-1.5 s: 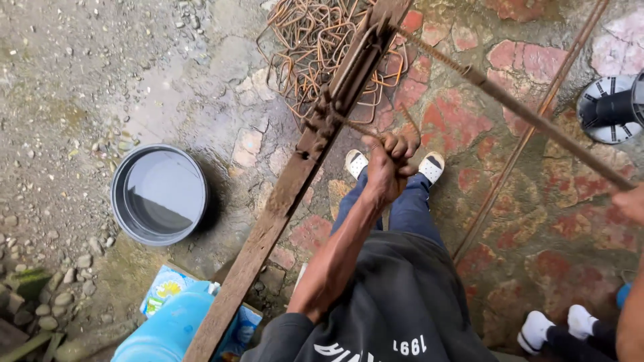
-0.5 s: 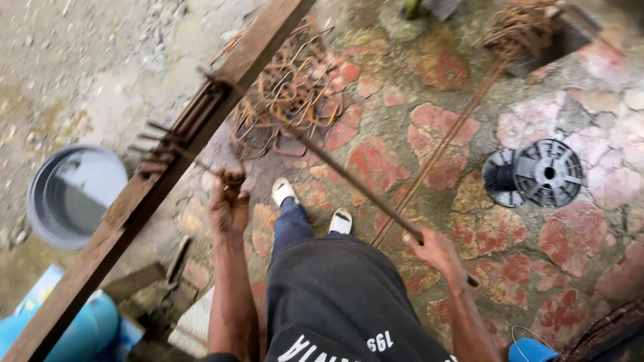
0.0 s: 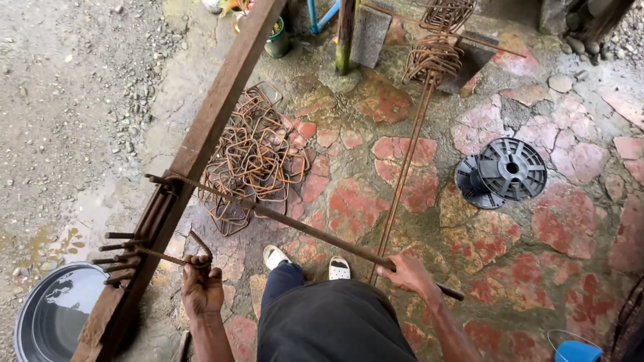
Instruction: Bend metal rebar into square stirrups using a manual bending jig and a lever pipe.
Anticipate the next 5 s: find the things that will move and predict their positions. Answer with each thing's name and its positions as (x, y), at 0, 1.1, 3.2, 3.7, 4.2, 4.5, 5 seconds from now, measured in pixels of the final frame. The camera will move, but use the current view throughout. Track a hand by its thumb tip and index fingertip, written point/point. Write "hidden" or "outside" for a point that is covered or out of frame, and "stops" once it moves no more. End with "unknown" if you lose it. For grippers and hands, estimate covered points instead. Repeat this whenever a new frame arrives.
bent rebar stirrup piece: (156, 253) (161, 253) hidden hidden hidden (214, 226) (193, 262)
long metal lever pipe: (352, 248) (320, 234) (293, 179) (314, 154) (313, 120) (320, 77) (260, 100)
left hand: (189, 264)/(188, 258) (157, 254)/(168, 243) unknown
right hand: (379, 271)/(382, 263) (287, 238)/(304, 230) (309, 166)/(306, 161) (328, 146)/(322, 137) (327, 106)/(319, 101) (326, 70)/(320, 61) (280, 69)/(256, 52)

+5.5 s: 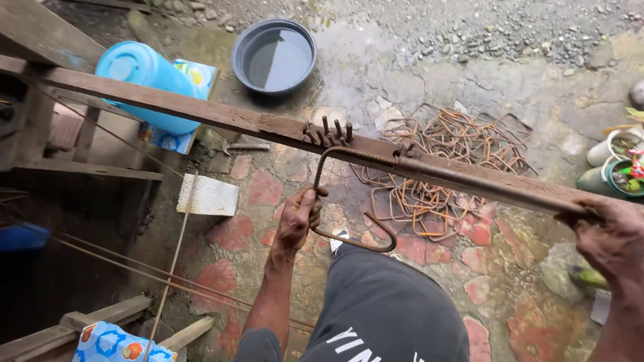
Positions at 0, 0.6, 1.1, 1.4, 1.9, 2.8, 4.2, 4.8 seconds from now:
bent rebar stirrup piece: (320, 171) (318, 150) (325, 157) (331, 161) (325, 166) (332, 156) stops
long metal lever pipe: (513, 192) (577, 188) (549, 197) (556, 191) (549, 194) (558, 195) (524, 185) (527, 186)
left hand: (314, 192)/(327, 196) (312, 170)/(323, 175) (320, 174)/(329, 180) (323, 174)/(332, 184) (318, 171)/(331, 181) (330, 163)/(339, 178) (326, 176)/(336, 182) (325, 174)/(335, 183)
right hand: (561, 215)/(576, 201) (599, 197)/(609, 187) (551, 200)/(555, 191) (546, 192)/(565, 171) (520, 249)/(525, 247) (586, 163)/(580, 176) (596, 169)/(572, 192) (600, 167)/(572, 190)

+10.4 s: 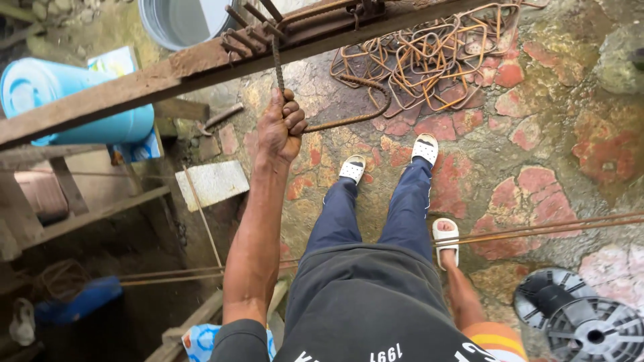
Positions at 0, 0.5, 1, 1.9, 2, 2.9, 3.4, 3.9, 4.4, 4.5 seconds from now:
bent rebar stirrup piece: (279, 70) (264, 73) (263, 63) (272, 56) (272, 58) (273, 58) (272, 59) (271, 59) (267, 56) (271, 59)
long metal lever pipe: hidden hidden (485, 200) (383, 159) (383, 159) (379, 163) (380, 162) (379, 162) (377, 158) (380, 168)
left hand: (274, 89)/(291, 93) (263, 91)/(275, 100) (268, 72)/(277, 94) (275, 71)/(283, 92) (275, 73)/(284, 93) (275, 74)/(284, 92) (274, 74)/(284, 93) (272, 74)/(283, 93) (272, 70)/(278, 89) (274, 72)/(282, 94)

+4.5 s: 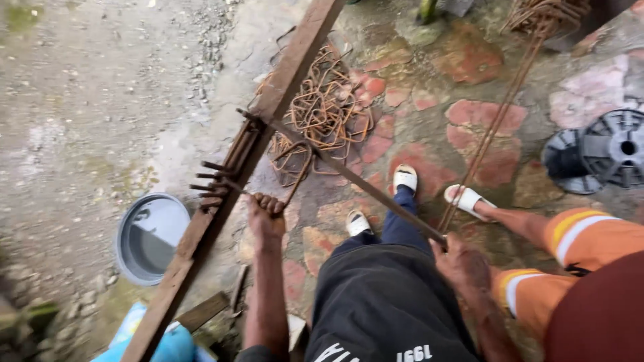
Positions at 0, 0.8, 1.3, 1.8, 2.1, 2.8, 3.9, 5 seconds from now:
bent rebar stirrup piece: (235, 187) (236, 187) (237, 186) (235, 186) (236, 187) (236, 185) (239, 188) (189, 84)
long metal lever pipe: (357, 181) (357, 180) (359, 182) (363, 178) (366, 169) (362, 174) (479, 247) (469, 193)
left hand: (243, 193)/(259, 199) (244, 195)/(260, 197) (244, 195)/(260, 197) (244, 194)/(260, 198) (244, 194)/(261, 199) (245, 194)/(261, 201) (249, 193)/(259, 205) (195, 131)/(204, 136)
right hand: (432, 244)/(450, 249) (434, 244)/(448, 242) (434, 244)/(450, 246) (439, 236)/(458, 241) (456, 237)/(466, 221) (440, 232)/(455, 244) (523, 273)/(527, 298) (475, 201)/(490, 214)

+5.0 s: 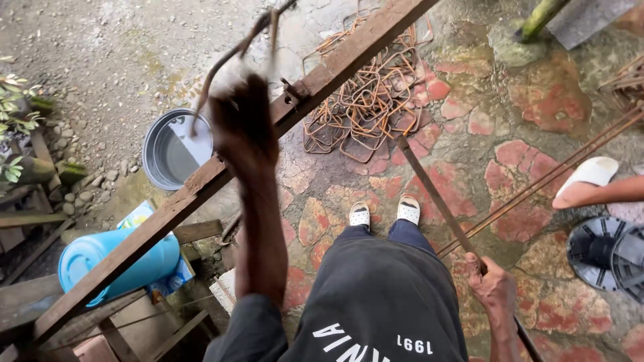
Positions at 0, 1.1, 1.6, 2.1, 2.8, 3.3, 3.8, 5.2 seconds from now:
bent rebar stirrup piece: (229, 55) (266, 124) (274, 123) (283, 140) stops
long metal lever pipe: (467, 246) (485, 95) (492, 112) (485, 113) (449, 64) (455, 90) (464, 82) (483, 77)
left hand: (220, 103)/(227, 111) (235, 156)/(233, 144) (242, 164)/(240, 153) (268, 173)/(269, 167) (263, 168)/(272, 165) (261, 168)/(271, 164) (260, 168)/(270, 165) (263, 167)/(275, 168)
right hand: (468, 257)/(477, 275) (490, 107)/(507, 108) (493, 125)/(515, 136) (484, 130)/(497, 123) (476, 83)/(463, 55) (453, 101)/(441, 77) (461, 93)/(452, 64) (477, 88)/(470, 64)

